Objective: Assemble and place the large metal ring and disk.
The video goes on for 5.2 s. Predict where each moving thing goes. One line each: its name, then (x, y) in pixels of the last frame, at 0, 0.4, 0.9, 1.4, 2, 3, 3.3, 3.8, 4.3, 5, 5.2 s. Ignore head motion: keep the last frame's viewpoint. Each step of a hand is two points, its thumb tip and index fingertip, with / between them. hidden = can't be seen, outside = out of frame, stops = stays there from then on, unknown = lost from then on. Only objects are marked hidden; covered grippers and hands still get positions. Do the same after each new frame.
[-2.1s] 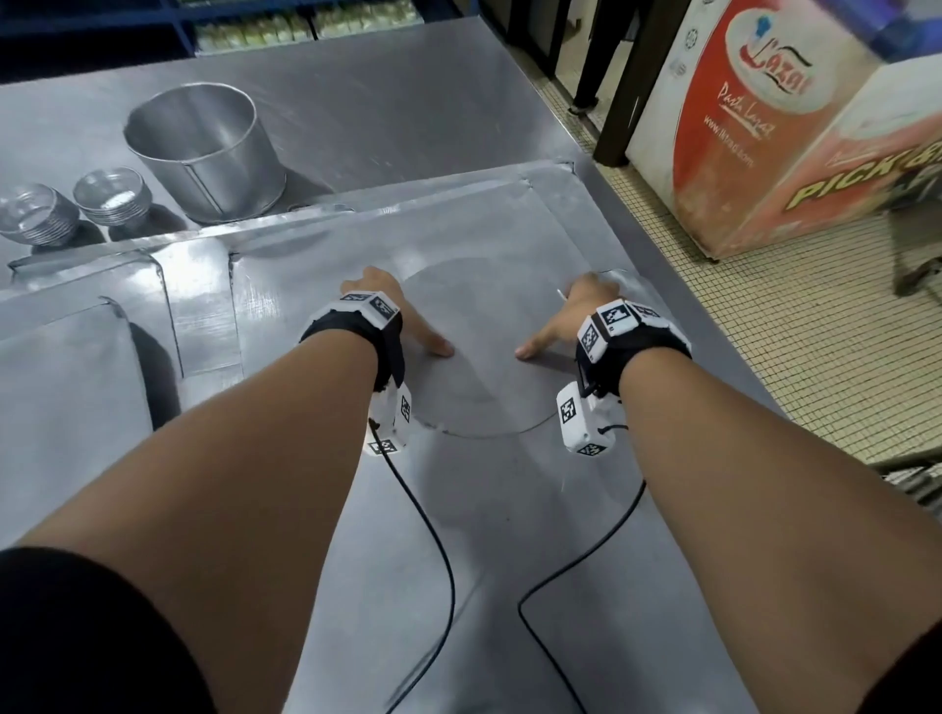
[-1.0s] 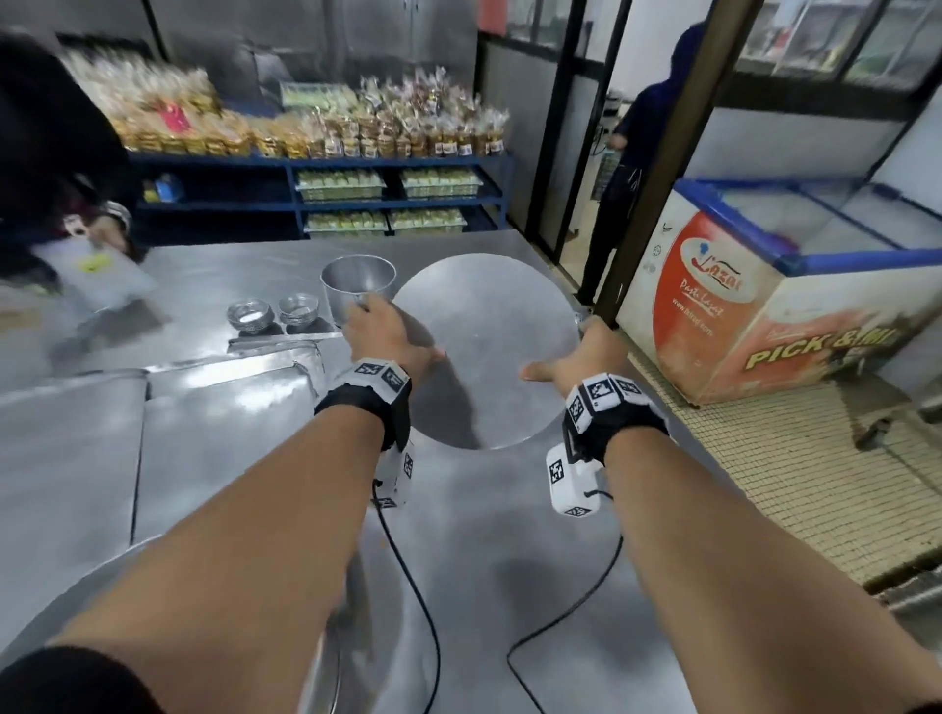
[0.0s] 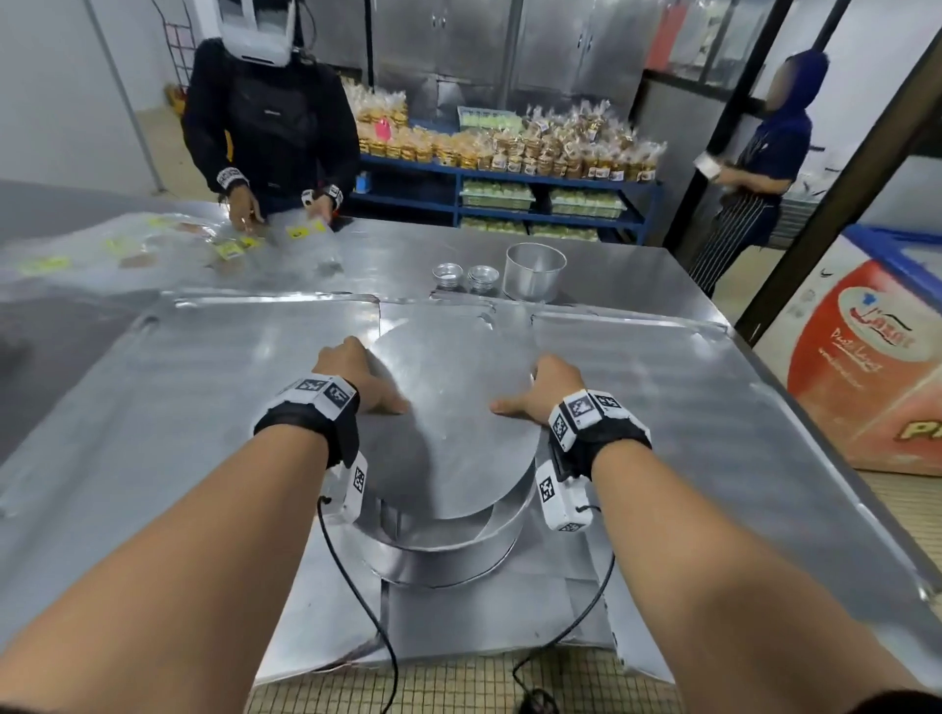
round metal disk: (446, 415) (435, 447) (436, 462) (427, 487) (464, 413) (641, 260) (648, 248) (626, 266) (619, 274) (622, 267) (622, 267)
large metal ring: (442, 523) (442, 523) (442, 523) (433, 482) (466, 407) (637, 257) (649, 239) (625, 259) (616, 273) stops
left hand: (410, 405)/(366, 369) (395, 402)/(373, 405) (379, 415)/(373, 412) (341, 464)/(333, 458) (371, 399)/(376, 399) (591, 297)/(591, 290) (604, 277)/(601, 271) (597, 280)/(590, 284) (599, 270)/(585, 276) (588, 284)/(569, 291) (543, 299)/(530, 297)
right hand: (491, 407)/(524, 389) (501, 406)/(498, 398) (515, 435)/(508, 430) (513, 476)/(523, 461) (548, 407)/(542, 389) (665, 318)/(675, 293) (664, 296)/(671, 281) (645, 288)/(648, 288) (647, 272)/(650, 285) (608, 297)/(628, 292) (579, 319)/(590, 303)

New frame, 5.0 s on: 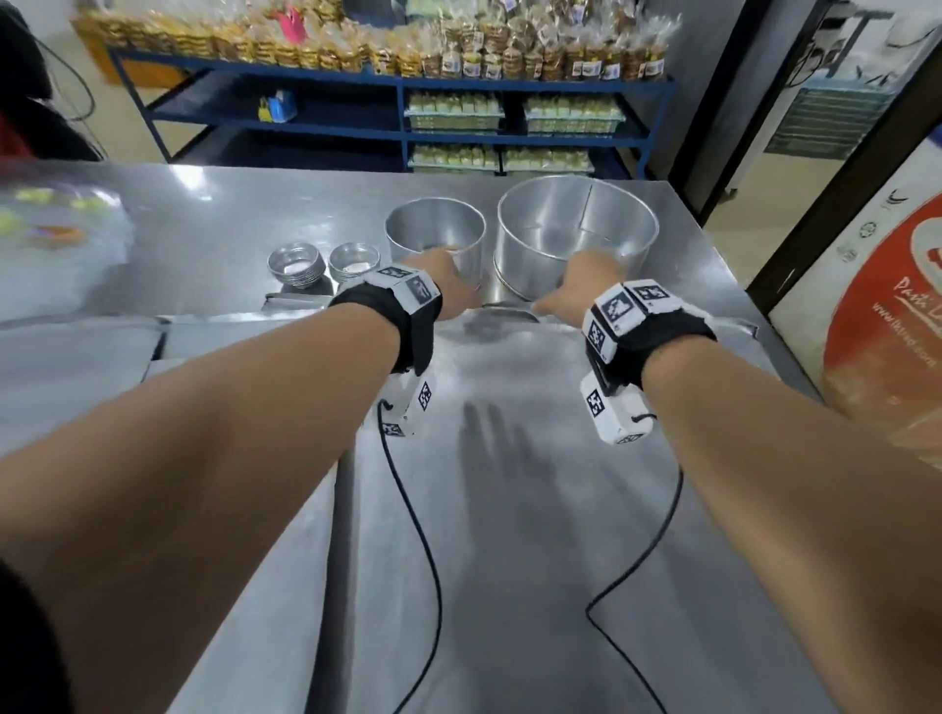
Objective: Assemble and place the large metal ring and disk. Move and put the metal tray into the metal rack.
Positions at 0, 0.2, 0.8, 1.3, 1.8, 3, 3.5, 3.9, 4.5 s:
large rectangular metal tray: (66, 361) (66, 361) (66, 361) outside outside outside (33, 698) (63, 686) outside
left hand: (491, 291)/(459, 306) (381, 345)/(366, 335) outside outside outside outside outside outside outside
right hand: (534, 311)/(568, 304) (454, 383)/(486, 338) outside outside outside unknown

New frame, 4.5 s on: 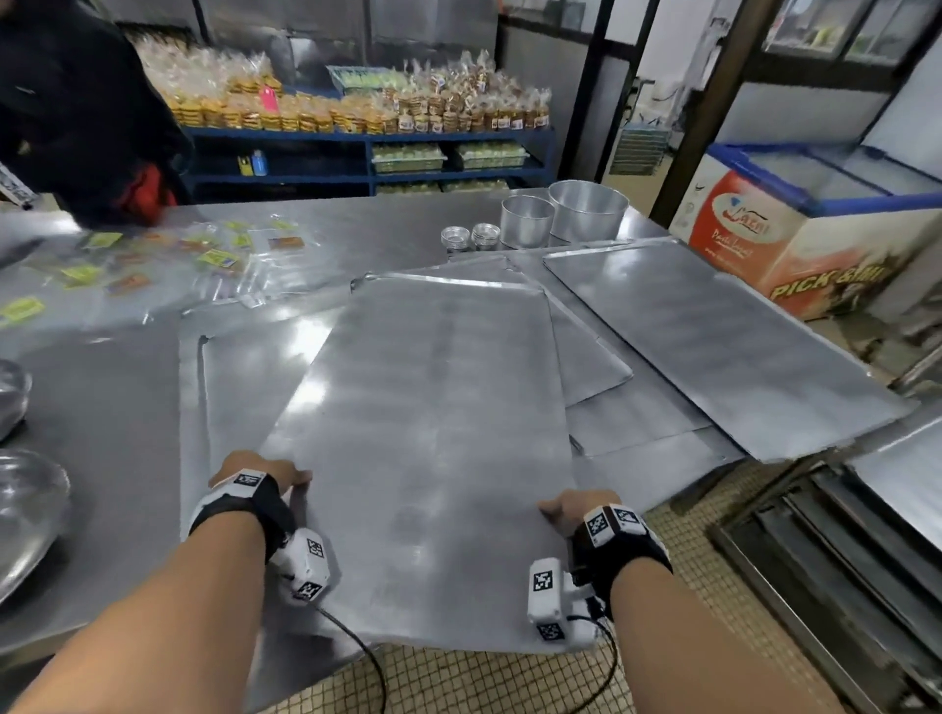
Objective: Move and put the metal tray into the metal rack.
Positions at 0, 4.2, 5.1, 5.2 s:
large rectangular metal tray: (430, 430) (389, 363) (390, 373) (393, 373)
large rectangular metal tray: (258, 375) (258, 375) (309, 511) (313, 514)
left hand: (310, 478)/(271, 487) (193, 452)/(198, 448) (192, 474)/(197, 465) (194, 474)/(197, 466)
right hand: (548, 497)/(540, 492) (375, 455)/(391, 467) (366, 460)/(397, 483) (369, 463)/(406, 480)

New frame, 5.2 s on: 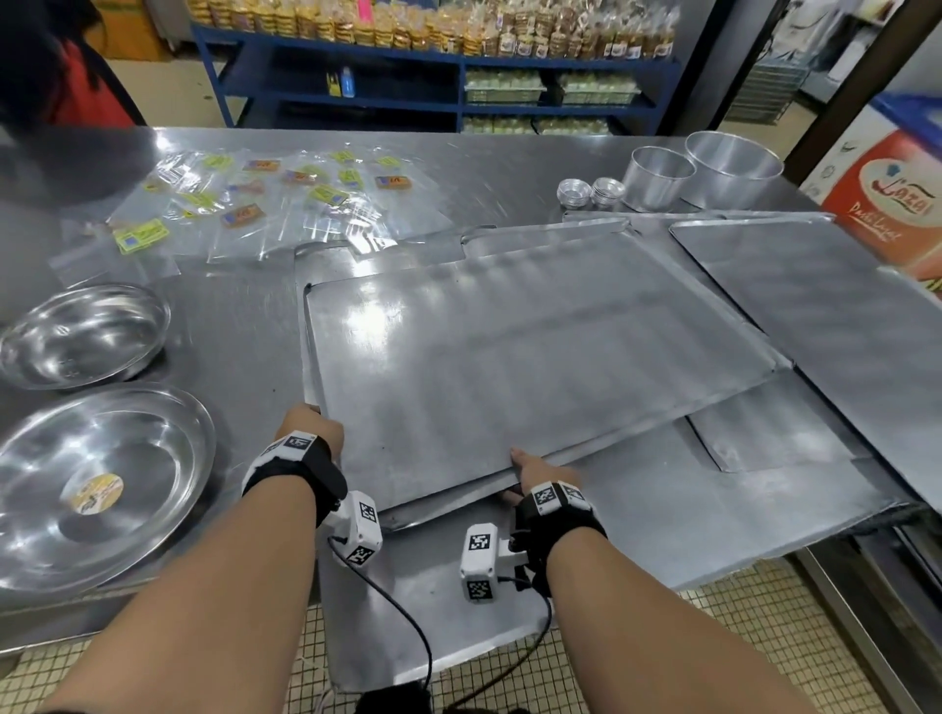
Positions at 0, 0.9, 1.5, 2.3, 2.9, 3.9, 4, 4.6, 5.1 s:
large rectangular metal tray: (527, 353) (595, 457) (630, 482) (644, 483) (658, 517) (610, 563) (616, 563) (640, 547) (632, 532)
left hand: (324, 432)/(322, 422) (467, 528)/(417, 473) (511, 486)/(432, 449) (517, 504)/(454, 502) (538, 587)/(473, 605) outside outside (533, 713)/outside (527, 676)/(442, 704)
right hand: (500, 449)/(528, 468) (686, 559)/(696, 552) (760, 605)/(774, 618) (781, 608)/(820, 628) (810, 574)/(822, 593) (786, 615)/(818, 606) (774, 609)/(808, 598) (780, 585)/(782, 575) (778, 576)/(781, 578)

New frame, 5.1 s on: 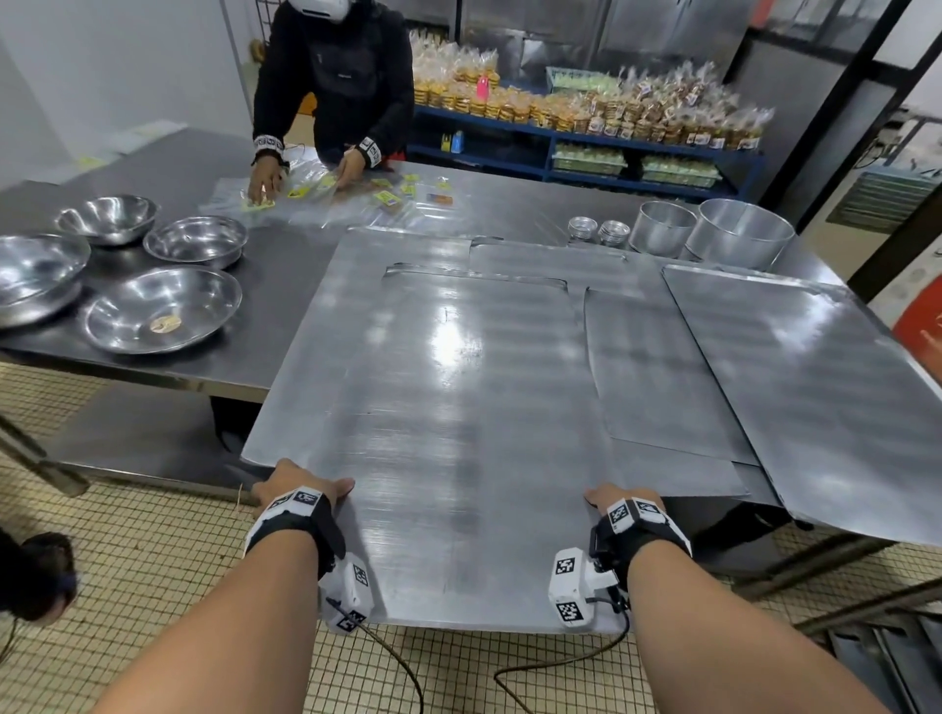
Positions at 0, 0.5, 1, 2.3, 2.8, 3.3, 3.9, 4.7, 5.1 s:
large rectangular metal tray: (474, 420) (474, 416) (477, 416) (458, 426) (611, 384) (810, 492) outside outside outside
left hand: (359, 483)/(299, 483) (356, 480)/(304, 472) (357, 482)/(318, 491) (326, 447)/(280, 466) (452, 392)/(415, 398) (623, 392)/(595, 395) (734, 496)/(708, 479) (904, 551)/(869, 538) (927, 549)/(924, 542)
right hand: (587, 494)/(602, 509) (587, 502)/(607, 516) (577, 501)/(626, 516) (593, 520)/(607, 532) (764, 522)/(778, 538) outside outside outside outside

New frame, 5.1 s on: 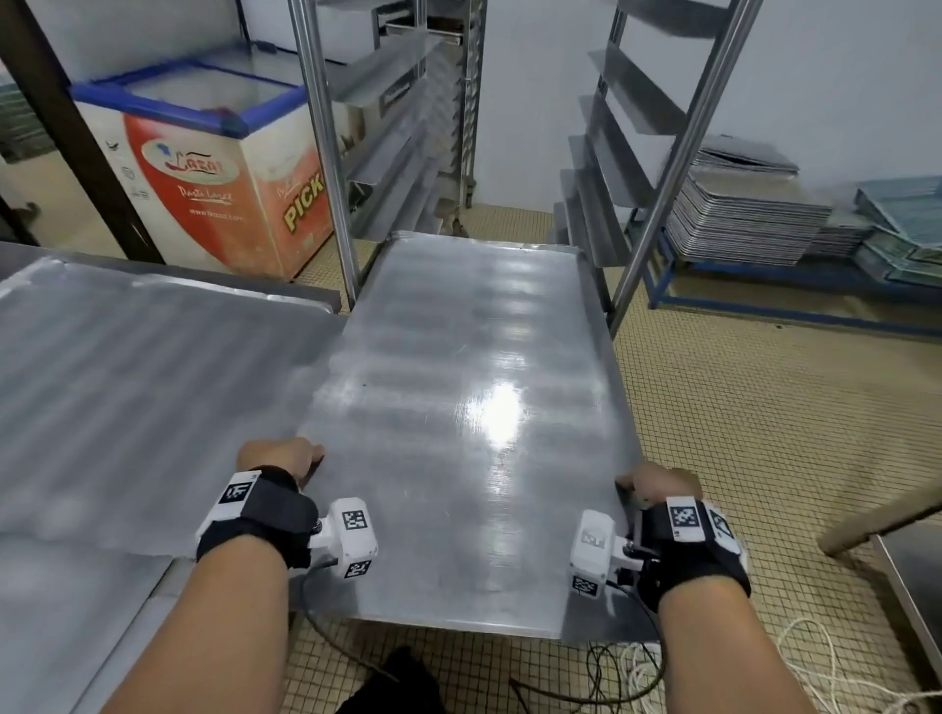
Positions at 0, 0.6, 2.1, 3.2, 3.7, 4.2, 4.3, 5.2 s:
large rectangular metal tray: (480, 400) (461, 299) (479, 234) (487, 211) (493, 194) (501, 187) (503, 186) (500, 211)
left hand: (313, 457)/(302, 467) (348, 369)/(338, 376) (404, 299)/(375, 300) (426, 342)/(449, 284) (430, 314)/(457, 266) (439, 299)/(461, 253) (439, 299)/(461, 252) (336, 387)/(318, 364)
right hand: (613, 476)/(632, 495) (590, 400)/(601, 406) (566, 301)/(585, 312) (530, 345)/(521, 301) (532, 323)/(526, 283) (534, 307)/(528, 271) (533, 304)/(527, 268) (441, 345)/(436, 302)

